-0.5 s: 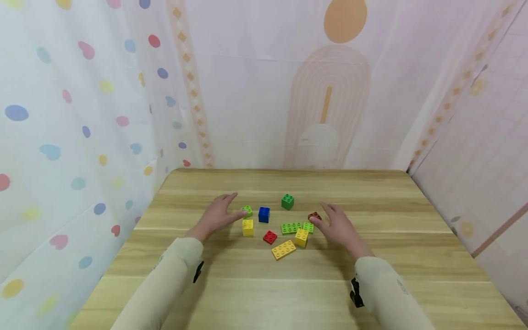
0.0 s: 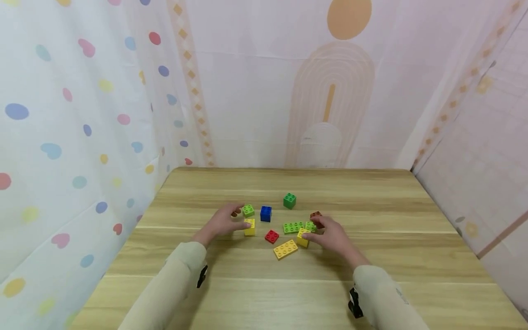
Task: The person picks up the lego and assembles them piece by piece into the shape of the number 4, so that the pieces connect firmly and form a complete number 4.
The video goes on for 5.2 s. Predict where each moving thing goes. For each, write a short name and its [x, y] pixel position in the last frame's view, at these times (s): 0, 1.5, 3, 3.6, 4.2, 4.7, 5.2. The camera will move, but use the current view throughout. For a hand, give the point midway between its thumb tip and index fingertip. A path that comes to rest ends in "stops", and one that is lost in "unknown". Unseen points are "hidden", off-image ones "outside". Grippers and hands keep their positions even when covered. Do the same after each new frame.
yellow square lego brick: [250, 226] [252, 214] [293, 222] stops
left hand: [236, 213] [241, 213] [282, 222] [283, 224] [283, 226] [280, 226] [269, 224]
right hand: [293, 226] [284, 230] stops

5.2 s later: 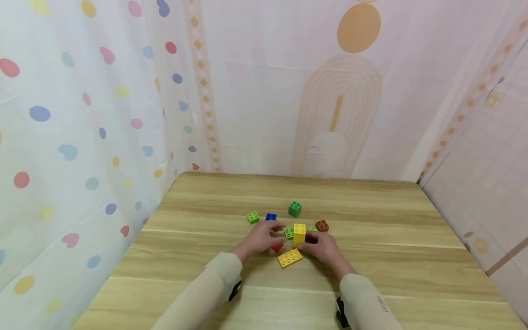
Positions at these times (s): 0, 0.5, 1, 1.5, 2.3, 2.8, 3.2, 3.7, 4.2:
long yellow lego plate: [290, 258] [290, 258] [290, 258] [290, 257] [276, 231] [281, 219] [288, 216] [292, 221] [294, 225]
left hand: [274, 231] [272, 246] [276, 254] [276, 261] [263, 233] [268, 221] [273, 218] [278, 222] [279, 225]

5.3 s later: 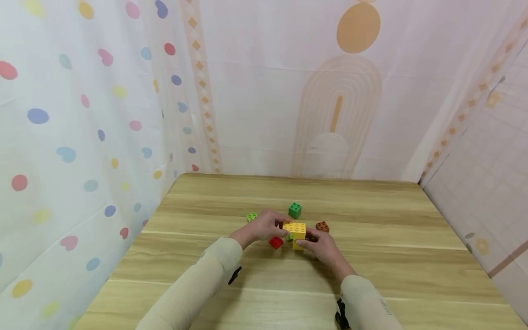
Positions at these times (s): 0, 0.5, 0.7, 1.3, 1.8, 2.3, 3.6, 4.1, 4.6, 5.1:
long lime green lego plate: [290, 237] [290, 237] [290, 237] [290, 237] [290, 237] [291, 233] [272, 223] [270, 218] [275, 215] [282, 219]
left hand: [280, 227] [280, 228] [279, 228] [270, 234] [277, 231] [278, 231] [258, 224] [256, 219] [261, 217] [267, 220]

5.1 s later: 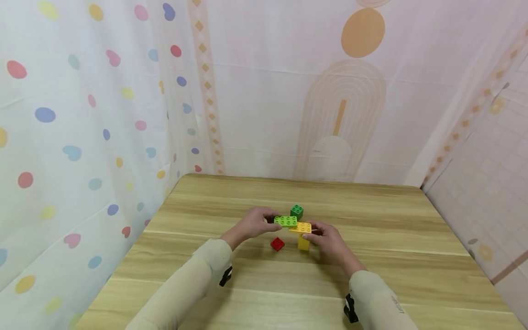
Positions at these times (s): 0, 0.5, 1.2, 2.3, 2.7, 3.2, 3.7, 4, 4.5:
left hand: [270, 222] [273, 223] [276, 224] [275, 222] [259, 223] [260, 234] [266, 239] stops

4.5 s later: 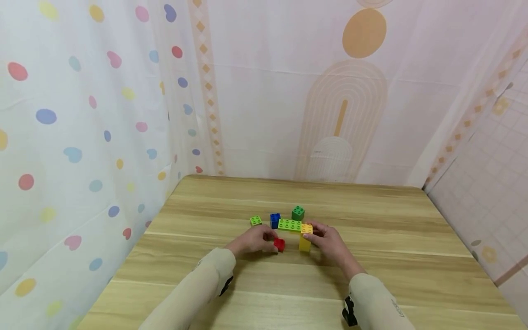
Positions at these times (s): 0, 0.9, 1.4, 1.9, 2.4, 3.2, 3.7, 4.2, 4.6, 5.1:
small red lego plate: [280, 245] [278, 233] [281, 232] [284, 233] [284, 233] [284, 233] hidden hidden hidden hidden
left hand: [266, 243] [265, 231] [268, 228] [270, 226] [272, 220] [273, 219] [275, 225] stops
right hand: [291, 228] [291, 228] [291, 228] [291, 228] [292, 228] [291, 228] [291, 227] [313, 216] [312, 232] [308, 234]

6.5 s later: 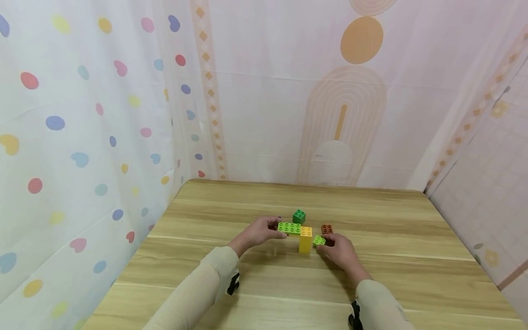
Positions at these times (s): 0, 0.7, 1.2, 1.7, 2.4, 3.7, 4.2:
small lime green lego plate: [318, 241] [323, 227] [315, 225] [307, 228] stops
right hand: [307, 241] [310, 227] [302, 225] [294, 228] [293, 231] stops

